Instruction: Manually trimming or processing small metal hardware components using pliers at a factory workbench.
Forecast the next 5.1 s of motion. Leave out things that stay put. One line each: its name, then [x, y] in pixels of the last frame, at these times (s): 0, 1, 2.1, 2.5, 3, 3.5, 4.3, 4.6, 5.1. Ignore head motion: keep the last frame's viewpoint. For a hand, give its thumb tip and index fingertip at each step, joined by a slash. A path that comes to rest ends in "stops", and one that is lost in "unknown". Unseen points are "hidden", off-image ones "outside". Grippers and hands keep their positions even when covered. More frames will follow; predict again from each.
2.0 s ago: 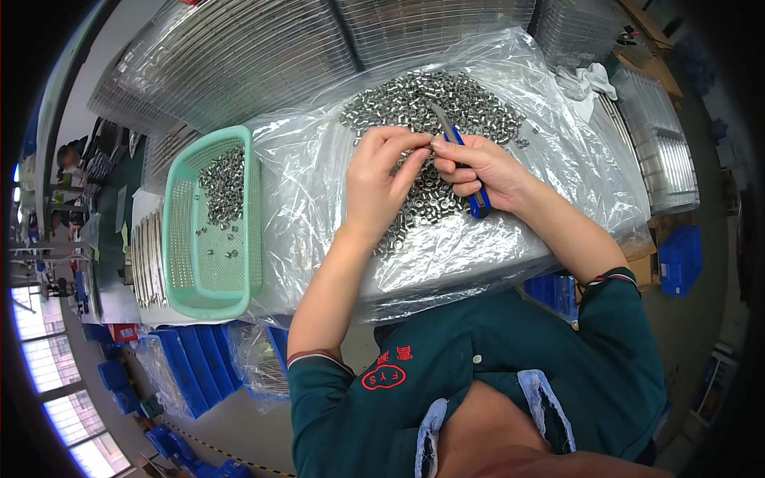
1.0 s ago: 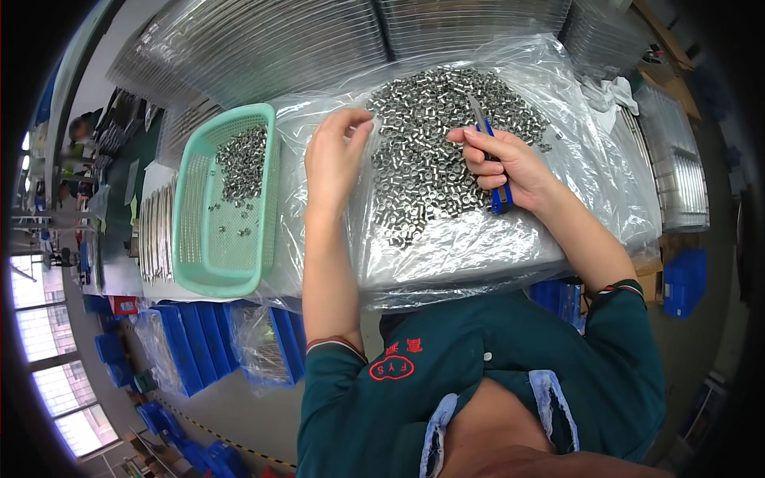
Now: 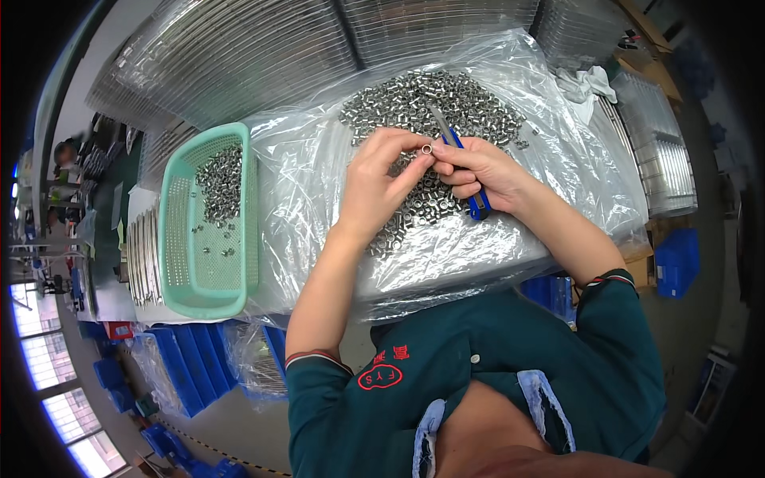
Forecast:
small metal ring: [427, 149] [430, 146] [431, 145] [427, 143] [406, 136] [406, 136] [427, 152] [426, 151] [389, 127]
left hand: [424, 157]/[423, 142] [416, 150]/[416, 133] [422, 152]/[425, 135] [419, 150]/[421, 134] [408, 144]/[403, 134] [402, 145]/[397, 137] [422, 158]/[418, 144] [424, 159]/[421, 144] [375, 133]/[375, 120]
right hand: [437, 144]/[441, 159] [440, 137]/[434, 155] [439, 142]/[442, 153] [440, 140]/[433, 152] [443, 151]/[439, 136] [447, 149]/[441, 131] [435, 148]/[434, 158] [436, 147]/[434, 158] [437, 143]/[427, 152]

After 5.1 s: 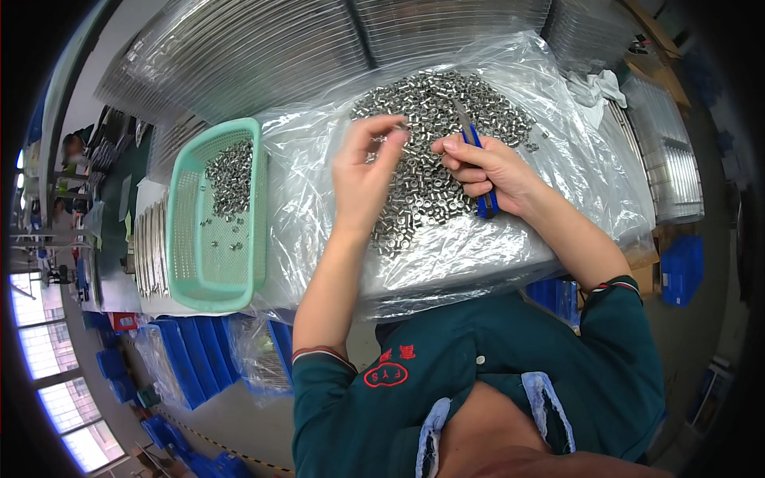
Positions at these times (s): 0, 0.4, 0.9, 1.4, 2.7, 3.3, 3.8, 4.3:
small metal ring: hidden hidden [372, 123] [433, 144] [441, 147] stops
left hand: [390, 130]/[390, 117] [325, 119]/[330, 109] [376, 134]/[370, 126] [430, 150]/[419, 113] [435, 153]/[432, 140] stops
right hand: [450, 143]/[440, 151] [465, 120]/[447, 147] [459, 128]/[448, 151] [451, 141]/[439, 155] [451, 144]/[455, 155] [451, 145]/[448, 152] [451, 145]/[443, 150] [452, 145]/[442, 150]

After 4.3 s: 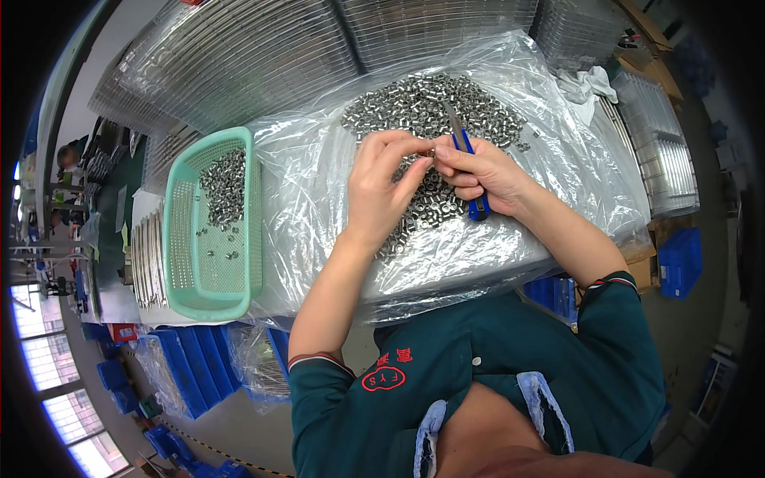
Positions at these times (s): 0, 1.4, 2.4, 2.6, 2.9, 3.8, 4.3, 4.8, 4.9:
left hand: [424, 158]/[423, 144] [271, 129]/[276, 118] [424, 160]/[420, 146] [428, 159]/[424, 146] [381, 142]/[385, 138] [427, 156]/[424, 144] stops

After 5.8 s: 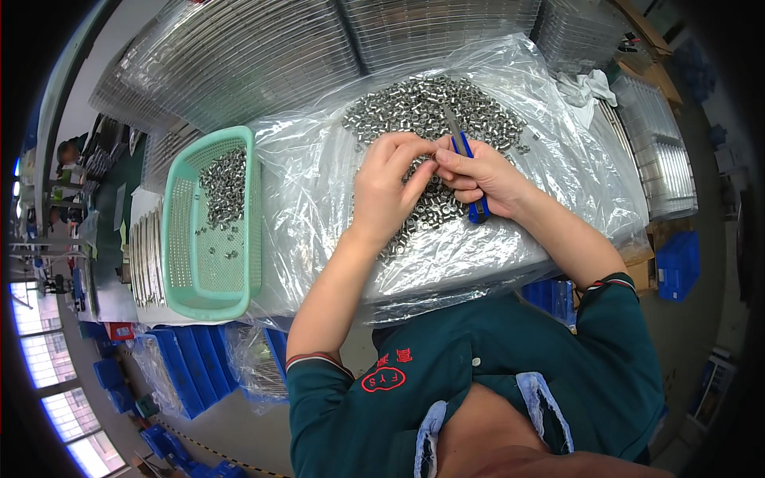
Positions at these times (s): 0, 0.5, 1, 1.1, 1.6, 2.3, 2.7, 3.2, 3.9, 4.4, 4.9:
left hand: [432, 163]/[429, 146] [436, 163]/[428, 147] [269, 135]/[274, 124] [246, 142]/[252, 131] [368, 143]/[360, 134] [428, 163]/[425, 147] [432, 164]/[423, 141] [433, 162]/[429, 148] [428, 159]/[428, 143] [427, 159]/[424, 138] [431, 160]/[430, 145]
right hand: [441, 146]/[443, 161] [443, 141]/[426, 161] [444, 141]/[421, 154] [443, 140]/[421, 155] [447, 138]/[438, 154] [440, 144]/[437, 158] [444, 142]/[428, 160] [442, 145]/[441, 159] [440, 144]/[440, 157] [440, 147]/[436, 153] [440, 147]/[445, 158]

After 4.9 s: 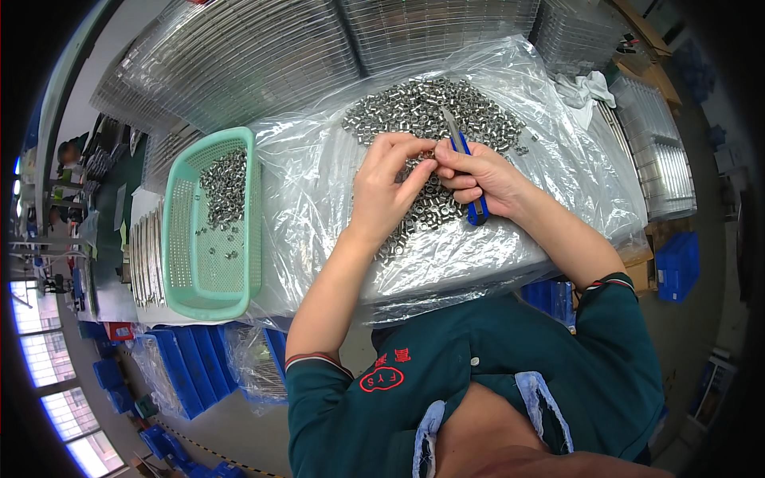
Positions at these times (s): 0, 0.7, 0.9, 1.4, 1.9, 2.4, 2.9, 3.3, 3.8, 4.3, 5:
small metal ring: hidden hidden hidden hidden hidden hidden [364, 131] [427, 151] [436, 150] [433, 153] [428, 149]
left hand: [429, 161]/[428, 146] [424, 162]/[427, 144] [431, 163]/[432, 141] [258, 141]/[274, 118] [358, 136]/[356, 126] [358, 153]/[352, 145] [367, 141]/[362, 132] [422, 159]/[426, 145] [396, 156]/[392, 141] [431, 162]/[425, 147] [423, 159]/[423, 140]
right hand: [438, 148]/[443, 159] [439, 153]/[434, 156] [441, 146]/[440, 157] [444, 141]/[427, 157] [444, 141]/[428, 146] [442, 144]/[427, 151] [441, 146]/[426, 152] [437, 152]/[439, 160] [442, 139]/[428, 159] [440, 144]/[440, 159] [439, 147]/[441, 156]

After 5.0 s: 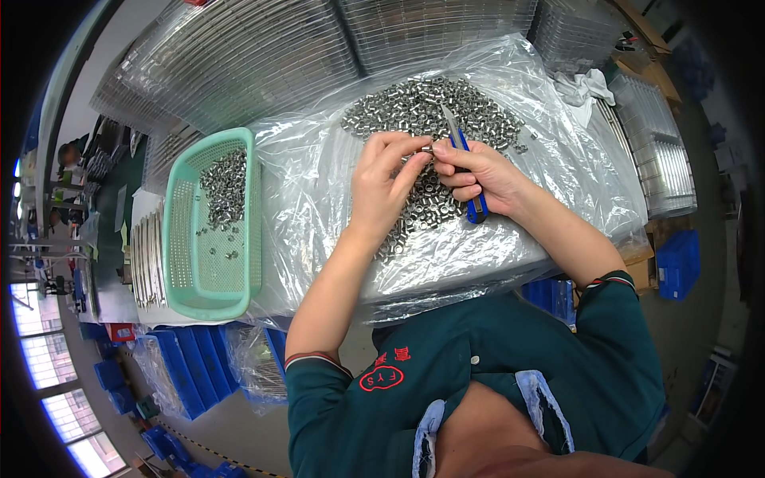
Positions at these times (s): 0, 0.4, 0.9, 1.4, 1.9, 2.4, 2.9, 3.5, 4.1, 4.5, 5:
small metal ring: hidden hidden hidden hidden hidden hidden hidden [350, 139] [421, 148] [439, 145] [434, 154]
left hand: [422, 158]/[423, 139] [429, 159]/[425, 142] [430, 159]/[424, 145] [431, 162]/[424, 145] [430, 161]/[428, 145] [426, 156]/[428, 140] [250, 141]/[258, 127] [353, 145]/[351, 135] [419, 155]/[422, 143] [372, 138]/[390, 146] [431, 163]/[429, 144]
right hand: [438, 146]/[441, 155] [439, 147]/[434, 151] [438, 146]/[440, 158] [438, 144]/[438, 159] [439, 145]/[441, 158] [439, 144]/[442, 156] [445, 136]/[432, 150] [441, 145]/[426, 152] [439, 146]/[436, 154] [442, 136]/[428, 155] [441, 143]/[439, 158]

